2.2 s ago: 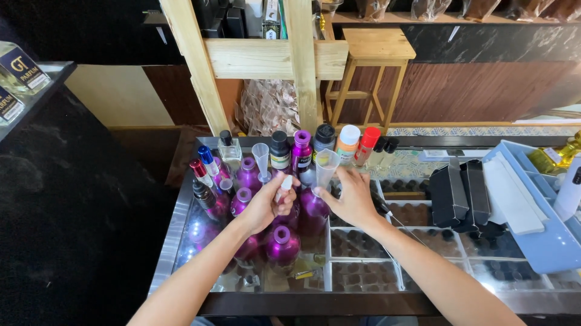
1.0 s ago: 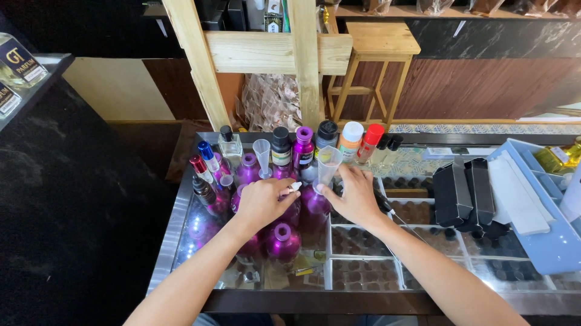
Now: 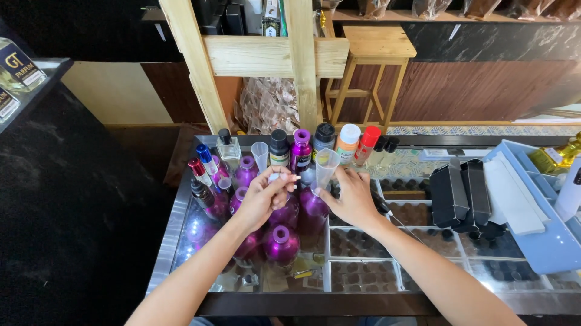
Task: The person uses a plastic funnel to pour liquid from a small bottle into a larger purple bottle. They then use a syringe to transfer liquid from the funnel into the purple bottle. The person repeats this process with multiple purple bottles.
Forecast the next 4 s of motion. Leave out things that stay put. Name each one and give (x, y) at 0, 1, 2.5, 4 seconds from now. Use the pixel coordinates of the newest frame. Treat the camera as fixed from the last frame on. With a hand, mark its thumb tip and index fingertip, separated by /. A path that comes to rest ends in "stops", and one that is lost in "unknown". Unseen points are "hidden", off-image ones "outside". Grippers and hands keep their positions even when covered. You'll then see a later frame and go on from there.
small dropper bottle: (280, 178) (292, 161) (299, 164) (292, 161)
clear plastic funnel-shaped measuring cup: (324, 171) (319, 177) (314, 184) (314, 184)
left hand: (287, 175)/(288, 174) (290, 160)/(293, 151) (300, 166)/(298, 152) (289, 162)/(292, 149)
right hand: (318, 191)/(329, 178) (317, 199)/(325, 190) (314, 203)/(321, 198) (314, 202)/(322, 198)

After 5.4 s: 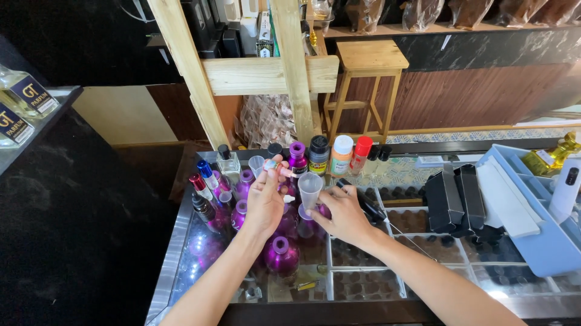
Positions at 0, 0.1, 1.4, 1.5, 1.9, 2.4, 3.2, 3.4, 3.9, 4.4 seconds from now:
small dropper bottle: (279, 168) (279, 169) (296, 175) (295, 175) (287, 173) (283, 196) (294, 204) stops
small white dropper cap: (289, 198) (289, 198) (289, 198) (289, 198) hidden hidden hidden hidden (276, 192) (291, 191)
clear plastic funnel-shaped measuring cup: (310, 193) (309, 193) (310, 193) (310, 194) (315, 188) (320, 182) stops
left hand: (275, 168)/(280, 156) (275, 168)/(281, 156) (298, 178)/(298, 166) (295, 176)/(296, 163) (292, 181)/(283, 174) (289, 206)/(283, 193) (292, 217)/(293, 190) (287, 210)/(294, 194) (276, 198)/(281, 188) (295, 197)/(295, 186)
right hand: (311, 211)/(318, 205) (311, 211)/(318, 205) (311, 212)/(319, 206) (311, 211)/(318, 206) (314, 207)/(324, 201) (317, 200)/(325, 191) (318, 200)/(328, 196) stops

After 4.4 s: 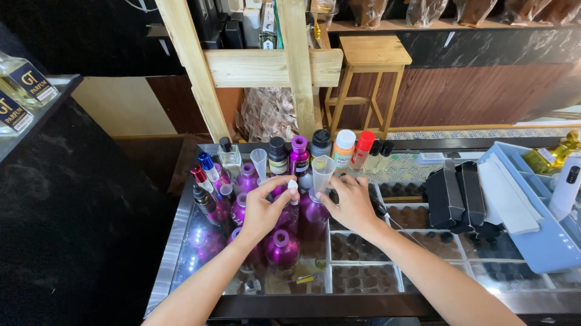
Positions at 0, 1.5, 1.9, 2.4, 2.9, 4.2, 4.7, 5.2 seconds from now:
small dropper bottle: (294, 197) (293, 195) (283, 192) (280, 191) (283, 193) (283, 192) (277, 193) (277, 192)
small white dropper cap: (292, 185) (292, 186) (288, 183) (284, 182) (286, 186) (285, 185) (272, 181) (278, 178)
left hand: (296, 190)/(296, 179) (298, 202)/(296, 180) (283, 191)/(284, 180) (285, 184)/(284, 179) (277, 178)/(287, 180) (284, 181)/(290, 195) (283, 183)/(278, 181) (274, 179)/(287, 176)

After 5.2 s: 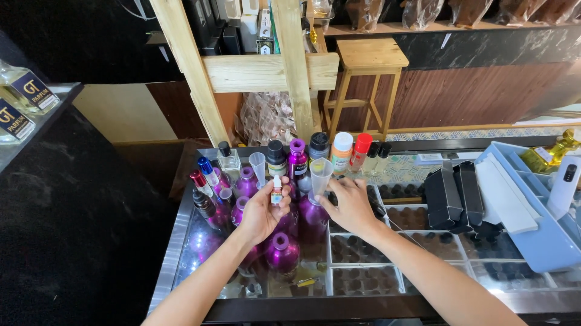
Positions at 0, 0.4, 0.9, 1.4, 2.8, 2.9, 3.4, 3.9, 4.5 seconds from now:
small dropper bottle: (276, 196) (287, 198) (287, 201) (252, 200) stops
small white dropper cap: (277, 182) (288, 193) (287, 194) (251, 191) stops
clear plastic funnel-shaped measuring cup: (319, 179) (319, 179) (319, 180) (320, 179) (305, 187) (306, 188) (306, 192) (286, 206) (292, 214)
black handheld electric mixer: (376, 207) (376, 207) (376, 207) (376, 207) (376, 207) (376, 207) (352, 181) (370, 167) (351, 177)
left hand: (273, 182)/(285, 180) (295, 198)/(295, 184) (293, 209)/(291, 190) (258, 205)/(248, 204) (313, 199)/(304, 185) (313, 201)/(303, 184) (308, 199)/(305, 175) (292, 199)/(306, 187) (297, 201)/(310, 201)
right hand: (317, 197)/(325, 190) (316, 197)/(324, 190) (317, 198)/(323, 188) (318, 199)/(325, 190) (351, 190)/(356, 181) (349, 192)/(357, 185) (339, 187)/(340, 182) (395, 160)/(380, 156) (369, 162)/(358, 160)

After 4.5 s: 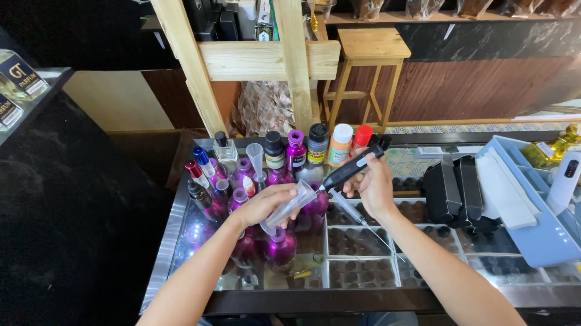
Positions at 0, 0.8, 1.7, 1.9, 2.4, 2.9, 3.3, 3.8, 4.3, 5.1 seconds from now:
clear plastic funnel-shaped measuring cup: (290, 206) (291, 205) (291, 206) (292, 206) (295, 189) (297, 186) (297, 186) (297, 189) (298, 191) (295, 185)
black handheld electric mixer: (350, 169) (347, 169) (346, 170) (346, 171) (376, 159) (362, 164) (361, 168) (361, 170) (348, 182) hidden
left hand: (295, 194)/(308, 193) (298, 194)/(310, 190) (299, 194)/(311, 191) (299, 195)/(311, 193) (300, 199)/(304, 173) (301, 198)/(303, 171) (305, 206)/(308, 177) (305, 209)/(306, 180) (302, 212)/(288, 200) (294, 206)/(289, 198)
right hand: (369, 155)/(358, 152) (362, 155)/(352, 154) (361, 158)/(348, 154) (362, 158)/(350, 157) (398, 150)/(382, 149) (382, 150)/(365, 150) (379, 150)/(361, 153) (369, 147)/(353, 147) (339, 183)/(340, 169) (325, 188)/(329, 168)

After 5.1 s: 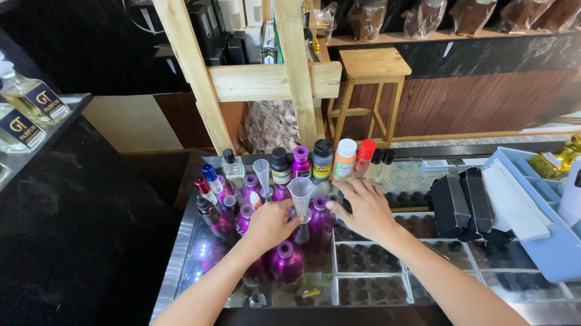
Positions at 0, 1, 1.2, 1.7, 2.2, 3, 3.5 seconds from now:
clear plastic funnel-shaped measuring cup: (300, 199) (290, 192) (291, 193) (283, 182) (292, 178) (303, 162) (303, 162)
shiny purple bottle with black label: (301, 164) (301, 164) (301, 164) (304, 174) (324, 205) (328, 204) (318, 205)
left hand: (300, 221)/(295, 213) (303, 229)/(297, 215) (303, 230)/(297, 215) (296, 223)/(286, 209) (302, 219)/(295, 202) (303, 207)/(305, 202) (317, 214)/(314, 190)
right hand: (331, 202)/(334, 182) (320, 213)/(322, 194) (313, 210)/(316, 174) (301, 180)/(308, 167) (319, 201)/(327, 189) (321, 217)/(332, 177) (329, 222)/(326, 180)

